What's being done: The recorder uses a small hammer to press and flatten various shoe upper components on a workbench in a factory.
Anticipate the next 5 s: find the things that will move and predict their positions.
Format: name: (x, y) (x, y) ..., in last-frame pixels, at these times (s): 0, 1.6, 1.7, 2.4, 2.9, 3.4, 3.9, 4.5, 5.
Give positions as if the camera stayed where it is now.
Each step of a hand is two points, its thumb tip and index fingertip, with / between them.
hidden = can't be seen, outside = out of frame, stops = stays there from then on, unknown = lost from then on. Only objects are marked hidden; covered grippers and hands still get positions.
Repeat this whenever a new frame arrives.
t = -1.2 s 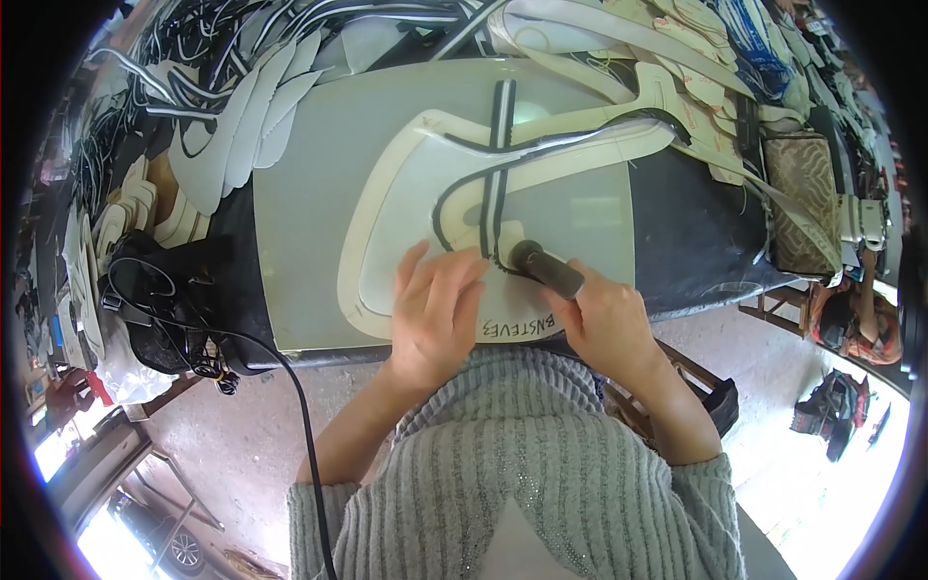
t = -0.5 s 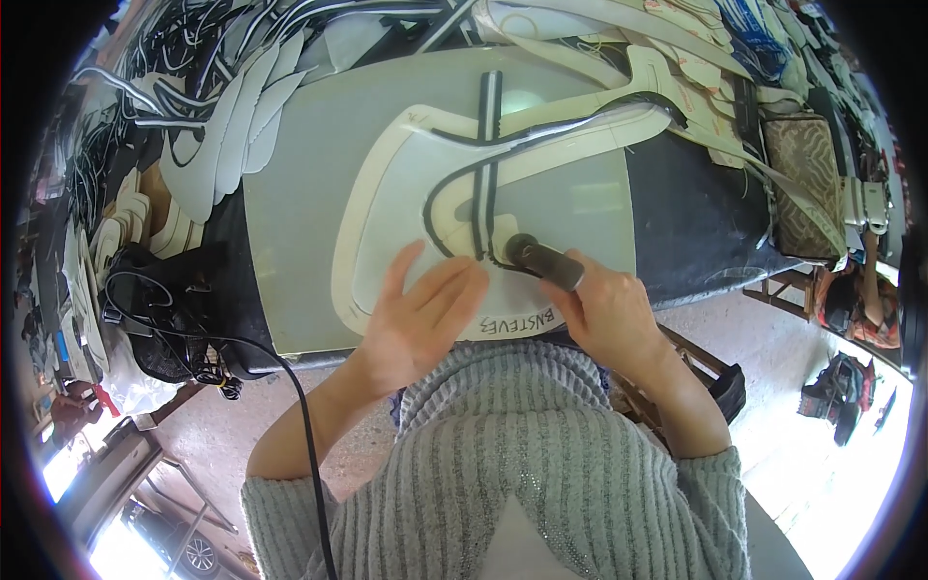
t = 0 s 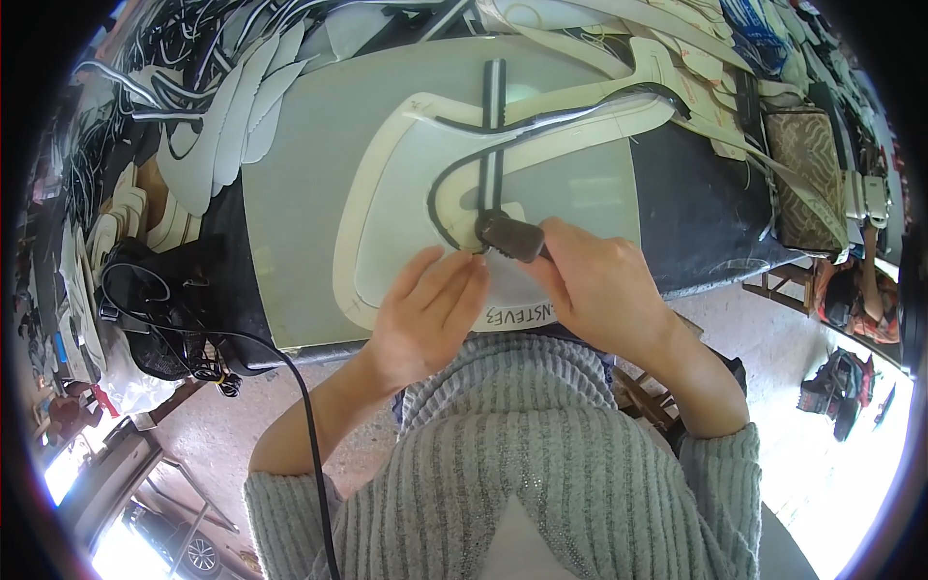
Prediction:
small hammer with wooden handle: (516, 238) (547, 241) (570, 236) (591, 251) (556, 274) (555, 260) (541, 289) (539, 283) (639, 242)
cream shoe upper with black trim and striped strap: (442, 212) (445, 212) (448, 210) (493, 220) (492, 220) (492, 219) (495, 223) (495, 227) (529, 228)
left hand: (464, 303)/(479, 271) (467, 280)/(466, 254) (470, 281)/(469, 251) (503, 287)/(526, 263) (504, 283)/(518, 263) (492, 280)/(508, 270) (496, 276)/(506, 259) (495, 277)/(506, 264) (546, 280)/(537, 217)
right hand: (521, 260)/(556, 256) (548, 273)/(573, 267) (559, 266)/(581, 262) (592, 274)/(614, 277) (561, 292)/(594, 292) (561, 287)/(587, 287) (548, 308)/(582, 308) (545, 303)/(578, 305) (629, 262)/(630, 257)

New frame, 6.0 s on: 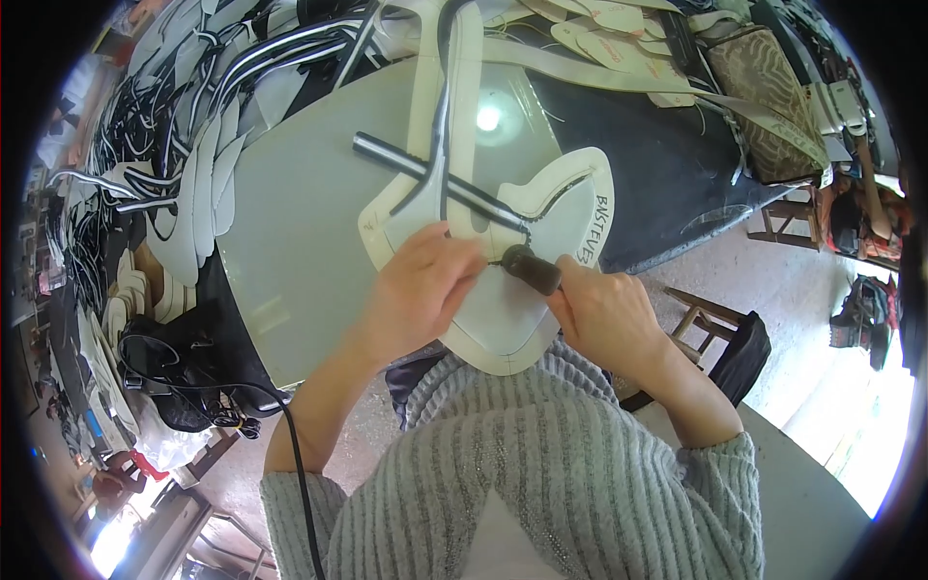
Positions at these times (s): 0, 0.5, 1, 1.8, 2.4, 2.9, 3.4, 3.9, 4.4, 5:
small hammer with wooden handle: (534, 271) (545, 259) (650, 227) (892, 265) (846, 230) (514, 108) (457, 249) (438, 275) (427, 285) (432, 276)
cream shoe upper with black trim and striped strap: (464, 239) (461, 239) (488, 243) (639, 310) (660, 328) (371, 270) stops
left hand: (464, 269)/(471, 244) (466, 274)/(474, 264) (437, 213)/(395, 156) (536, 279)/(521, 200) (273, 71)/(301, 45) (399, 295)/(366, 265) (404, 300)/(396, 285) (395, 299)/(374, 279) (387, 318)/(387, 297) (379, 309)/(380, 299)
right hand: (539, 293)/(573, 288) (530, 287)/(566, 280) (611, 230)/(632, 235) (859, 246)/(861, 247) (823, 235)/(828, 224) (479, 129)/(496, 127) (464, 271)/(497, 258) (448, 290)/(479, 275) (447, 301)/(471, 287) (432, 299)/(462, 283)

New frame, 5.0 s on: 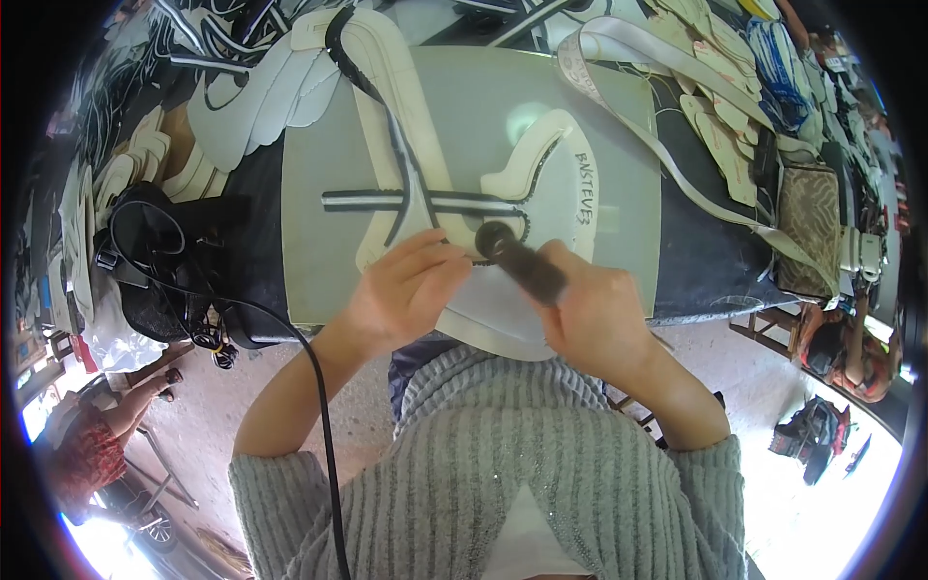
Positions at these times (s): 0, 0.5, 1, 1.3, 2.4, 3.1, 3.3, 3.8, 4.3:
small hammer with wooden handle: (525, 265) (599, 238) (615, 263) (591, 272) (600, 267) (572, 263) (596, 251) (571, 264) (591, 257)
cream shoe upper with black trim and striped strap: (460, 239) (475, 243) (551, 239) (548, 239) stops
left hand: (450, 277)/(463, 268) (481, 278)/(472, 240) (540, 275)/(568, 246) (529, 289)/(555, 268) (510, 273)/(538, 261) (504, 253)/(526, 244) (499, 260)/(534, 241) (498, 258)/(527, 241) (488, 244)/(517, 234)
right hand: (519, 288)/(550, 283) (579, 277)/(585, 267) (609, 283)/(624, 289) (597, 291)/(621, 295) (595, 290)/(620, 296) (588, 294)/(604, 295) (594, 275)/(618, 283) (558, 294)/(589, 304) (565, 281)/(593, 289)

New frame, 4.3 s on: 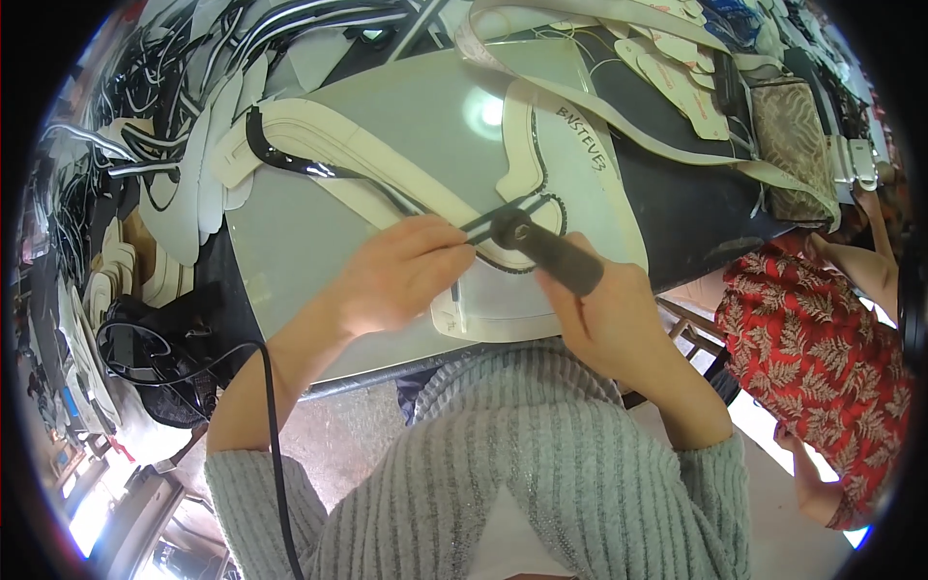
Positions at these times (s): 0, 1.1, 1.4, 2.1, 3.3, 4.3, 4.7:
small hammer with wooden handle: (551, 252) (504, 279) (497, 276) (507, 265) (504, 266) (498, 255) (498, 233)
cream shoe upper with black trim and striped strap: (499, 249) (496, 244) (496, 244) (496, 244) (494, 243) (485, 245) (480, 247)
left hand: (445, 265)/(467, 250) (516, 196)/(576, 162) (502, 152)/(556, 116) (438, 227)/(484, 179) (436, 249)/(463, 227) (413, 256)/(443, 232) (422, 242)/(435, 226)
right hand: (528, 286)/(563, 285) (510, 296)/(542, 290) (508, 296)/(539, 290) (512, 288)/(547, 284) (511, 289)/(546, 284) (506, 279)/(540, 273) (491, 262)/(531, 254)

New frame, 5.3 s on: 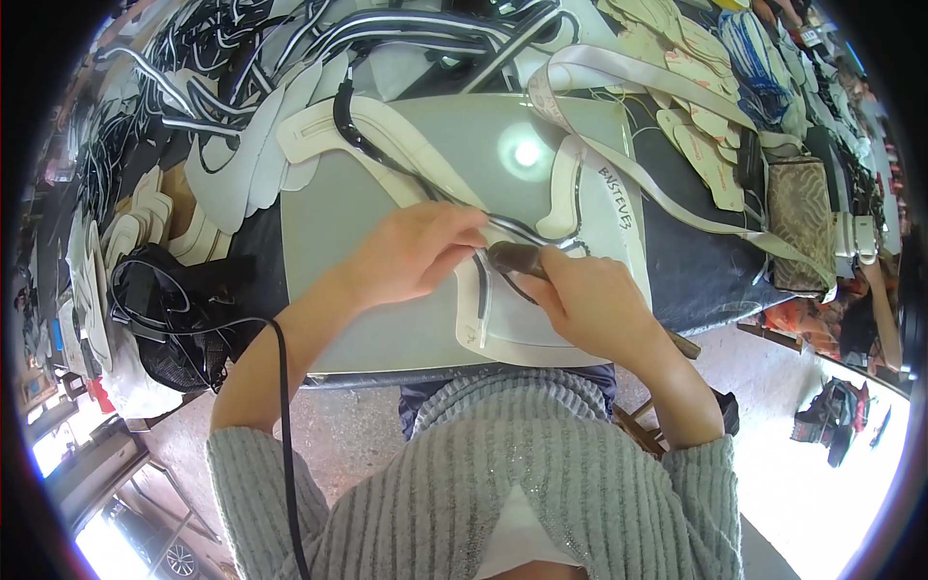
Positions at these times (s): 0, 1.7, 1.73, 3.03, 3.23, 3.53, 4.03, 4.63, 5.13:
small hammer with wooden handle: (519, 260) (521, 269) (498, 281) (531, 238) (625, 195) (612, 210) (583, 322) (702, 304) (566, 271)
cream shoe upper with black trim and striped strap: (515, 271) (512, 278) (509, 273) (497, 272) (494, 260) (478, 284) (408, 357) (487, 311) (467, 316)
left hand: (469, 254)/(481, 221) (416, 223)/(412, 177) (419, 216)/(417, 169) (364, 249)/(331, 216) (418, 269)/(378, 221) (349, 256)/(313, 228) (271, 219)/(280, 200) (548, 216)/(557, 185) (513, 271)/(529, 233)
right hand: (526, 277)/(558, 277) (535, 286)/(560, 278) (516, 295)/(541, 285) (546, 263)/(560, 260) (614, 214)/(623, 219) (596, 221)/(594, 230) (522, 357)/(503, 321) (691, 290)/(671, 301) (574, 296)/(598, 293)

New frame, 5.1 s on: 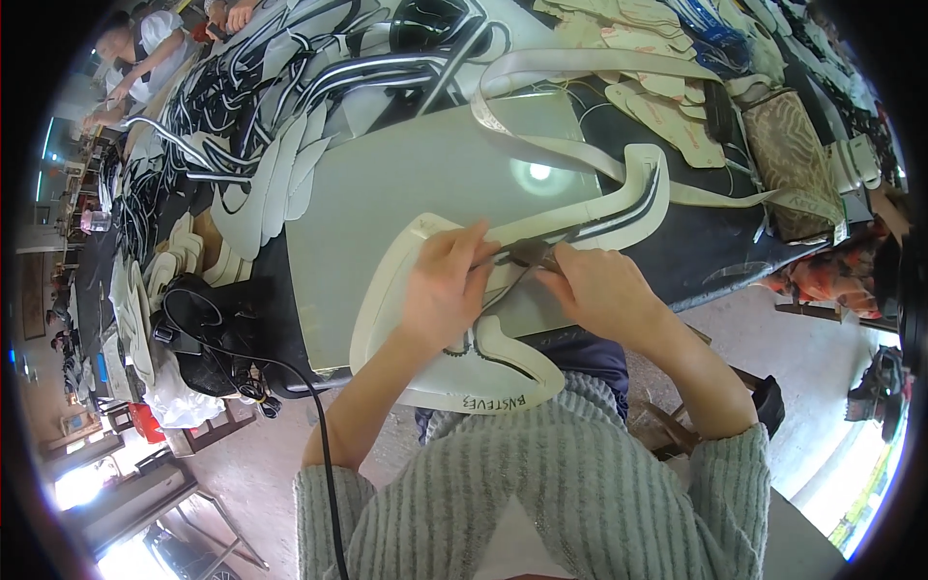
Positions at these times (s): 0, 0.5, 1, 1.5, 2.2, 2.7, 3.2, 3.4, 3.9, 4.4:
small hammer with wooden handle: (532, 255) (526, 247) (535, 246) (540, 236) (516, 248) (519, 233) (512, 239) (511, 250) (513, 248) (523, 233)
left hand: (484, 263)/(486, 224) (486, 263)/(495, 248) (474, 271)/(474, 233) (474, 266)/(474, 233) (477, 264)/(470, 233) (480, 264)/(475, 231) (478, 262)/(469, 233) (476, 261)/(474, 241) (461, 259)/(464, 235) (468, 273)/(481, 256)
right hand: (542, 276)/(571, 273) (538, 269)/(570, 265) (542, 268)/(572, 264) (547, 257)/(580, 256) (530, 269)/(561, 264) (526, 254)/(563, 251) (523, 261)/(559, 257) (522, 269)/(556, 263) (525, 268)/(559, 262) (520, 259)/(558, 258)

